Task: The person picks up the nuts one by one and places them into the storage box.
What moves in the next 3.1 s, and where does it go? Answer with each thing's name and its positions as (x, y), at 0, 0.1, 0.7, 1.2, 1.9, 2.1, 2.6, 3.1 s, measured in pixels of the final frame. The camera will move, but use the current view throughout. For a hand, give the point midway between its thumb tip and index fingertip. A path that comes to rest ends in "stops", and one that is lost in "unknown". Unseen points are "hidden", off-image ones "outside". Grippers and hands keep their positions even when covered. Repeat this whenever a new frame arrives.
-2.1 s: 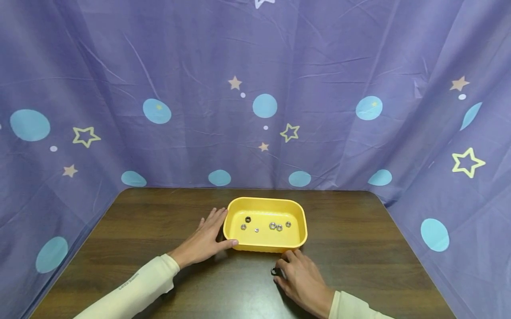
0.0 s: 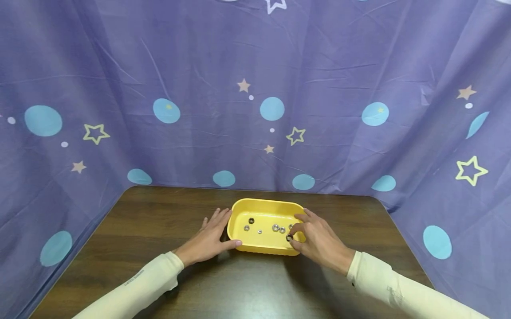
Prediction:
black hex nut: (289, 237) (287, 235) (274, 226) (258, 220) (247, 218) (246, 219) (242, 222) (242, 222)
right hand: (284, 239) (283, 236) (270, 226) (254, 222) (241, 221) (241, 221) (237, 224) (236, 222)

